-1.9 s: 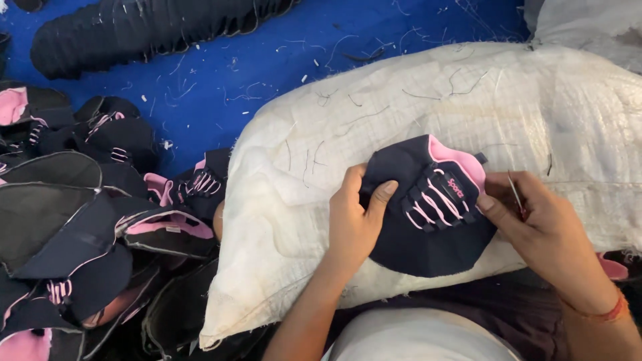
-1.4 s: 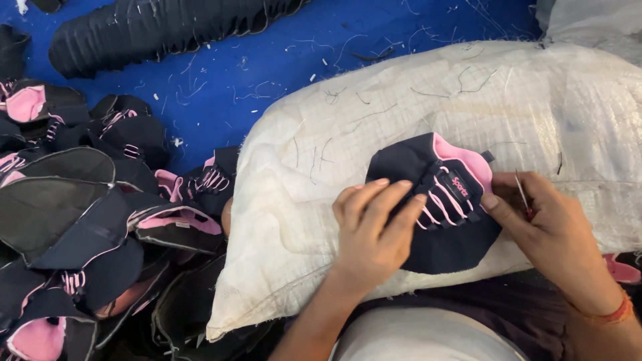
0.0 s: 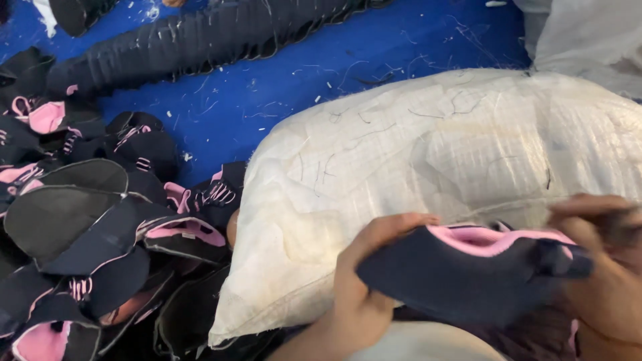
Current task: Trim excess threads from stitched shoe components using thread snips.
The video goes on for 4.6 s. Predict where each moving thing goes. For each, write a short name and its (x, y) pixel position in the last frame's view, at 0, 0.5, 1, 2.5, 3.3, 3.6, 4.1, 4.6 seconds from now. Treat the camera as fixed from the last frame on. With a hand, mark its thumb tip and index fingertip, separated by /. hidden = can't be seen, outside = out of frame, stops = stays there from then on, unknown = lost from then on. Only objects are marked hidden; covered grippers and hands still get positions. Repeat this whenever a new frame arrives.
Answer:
navy shoe upper with pink lining and laces: (471, 271) (440, 271) (447, 274) (464, 220) (444, 195) (452, 190) (443, 190) (442, 198)
red-handled thread snips: (514, 224) (514, 231) (524, 233) (535, 221) (552, 219) (563, 210) (553, 214) (547, 212)
left hand: (399, 263)/(415, 219) (408, 249)/(429, 218) (462, 257)/(460, 215) (442, 191)/(457, 173) (455, 266)/(458, 239) (454, 260)/(450, 243) (470, 261)/(494, 251) (450, 270)/(463, 271)
right hand: (561, 222)/(555, 220) (480, 231)/(485, 219) (482, 235)/(488, 219) (479, 231)/(504, 180) (508, 204)/(528, 179) (512, 202)/(535, 181) (503, 210)/(523, 179) (501, 206)/(522, 178)

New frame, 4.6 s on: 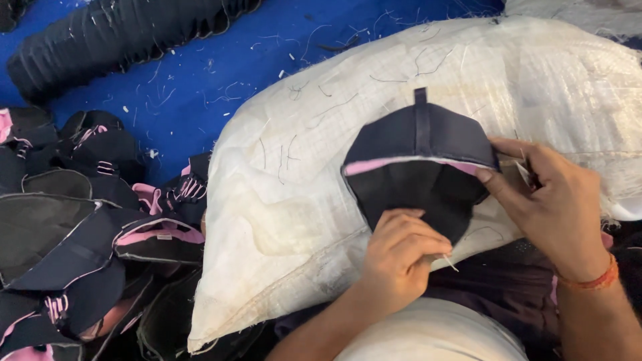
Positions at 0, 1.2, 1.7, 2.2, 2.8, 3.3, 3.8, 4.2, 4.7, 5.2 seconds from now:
navy shoe upper with pink lining and laces: hidden hidden hidden hidden hidden outside (603, 53) (513, 139) (463, 105) (527, 119)
red-handled thread snips: (527, 175) hidden hidden hidden hidden hidden hidden (572, 195) (610, 223) (556, 218)
left hand: (431, 247)/(442, 248) (379, 14)/outside (396, 45)/(399, 43) (396, 63)/(400, 62) (367, 64)/(370, 57) (373, 78)/(374, 75) (429, 55)/(432, 51) (490, 113)/(498, 73) (471, 62)/(470, 46) (546, 58)/(545, 43)

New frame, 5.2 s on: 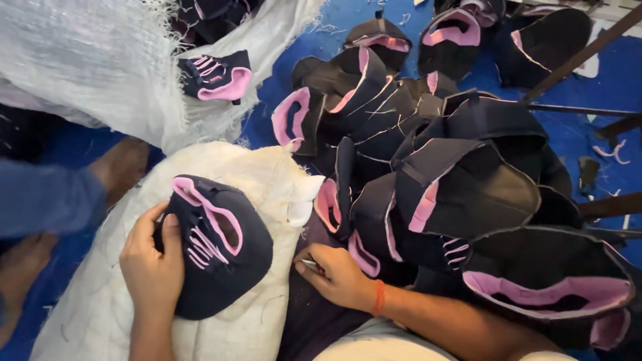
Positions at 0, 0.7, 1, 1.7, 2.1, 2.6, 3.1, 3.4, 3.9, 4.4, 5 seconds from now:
navy shoe upper with pink lining and laces: (213, 246) (215, 238) (214, 242) (215, 248) (209, 241) (241, 260) (237, 269) (236, 263) (245, 276) (246, 275) (290, 259)
red-handled thread snips: (312, 265) (316, 254) (310, 257) (314, 264) (336, 228) (322, 235) hidden hidden hidden hidden (375, 246)
left hand: (170, 216)/(167, 205) (173, 207)/(172, 202) (168, 216)/(164, 207) (172, 225)/(166, 217) (164, 217)/(158, 210) (204, 222)/(196, 212) (244, 285)/(230, 264) (229, 259)/(224, 261) (246, 291)/(239, 278) (259, 306)/(256, 302) (273, 274)/(269, 273)
right hand: (297, 268)/(298, 264) (302, 256)/(302, 253) (306, 265)/(301, 260) (308, 268)/(302, 263) (324, 228)/(312, 232) (290, 240)/(294, 220) (276, 283)/(280, 242) (282, 275)/(281, 246) (286, 282)/(290, 254) (305, 265)/(313, 259) (340, 247)/(349, 229)

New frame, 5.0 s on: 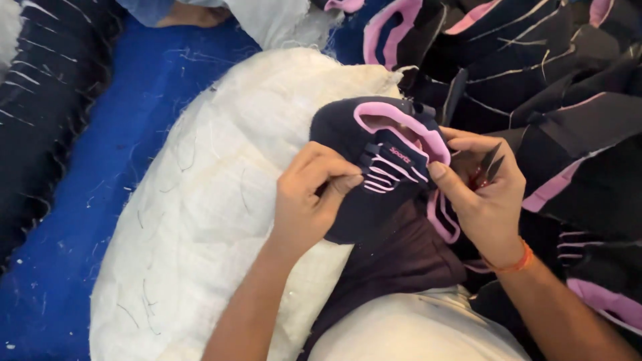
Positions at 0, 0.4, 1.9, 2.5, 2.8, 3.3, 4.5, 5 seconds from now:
navy shoe upper with pink lining and laces: (376, 165) (361, 163) (361, 156) (352, 151) (368, 158) (360, 160) (360, 161) (370, 157)
red-handled thread snips: (487, 172) (471, 176) (464, 179) (469, 183) (473, 187) (393, 142) (389, 141) (397, 139)
left hand: (356, 176)/(354, 173) (369, 193)/(370, 178) (356, 143)/(354, 122) (346, 129)/(333, 133) (341, 130)/(331, 136) (336, 137)/(327, 131) (345, 139)/(339, 125) (360, 118)/(339, 88)
right hand: (436, 165)/(457, 146) (421, 172)/(435, 155) (426, 170)/(430, 159) (415, 182)/(422, 167) (453, 201)/(467, 161) (388, 160)/(391, 123) (387, 156)/(389, 125) (393, 151)/(398, 118)

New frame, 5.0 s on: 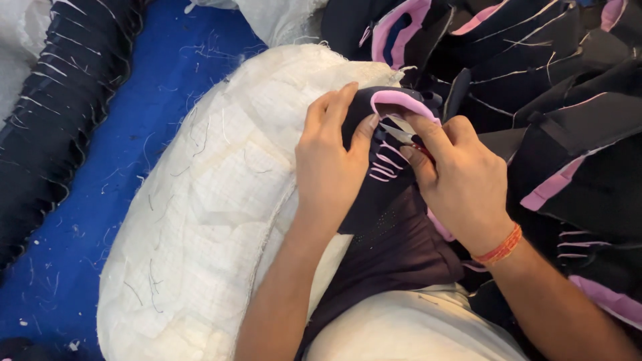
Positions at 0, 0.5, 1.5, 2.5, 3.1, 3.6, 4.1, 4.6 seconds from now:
navy shoe upper with pink lining and laces: (381, 155) (385, 163) (405, 234) (405, 254) (408, 259) (409, 263) (385, 258) (382, 272)
red-handled thread snips: (409, 137) (427, 169) (506, 197) (472, 229) (465, 229) (484, 199) (460, 222) (453, 233)
left hand: (372, 117)/(352, 86) (353, 132)/(341, 112) (412, 186)/(413, 153) (409, 197)/(411, 169) (412, 204)/(417, 173) (410, 209)/(413, 176) (383, 208)/(369, 166) (377, 247)/(381, 238)
right hand: (404, 150)/(411, 117) (418, 174)/(431, 142) (453, 208)/(458, 197) (468, 254)/(472, 209) (467, 253)/(469, 208) (464, 218)/(482, 191) (426, 230)/(440, 204) (421, 243)/(432, 220)

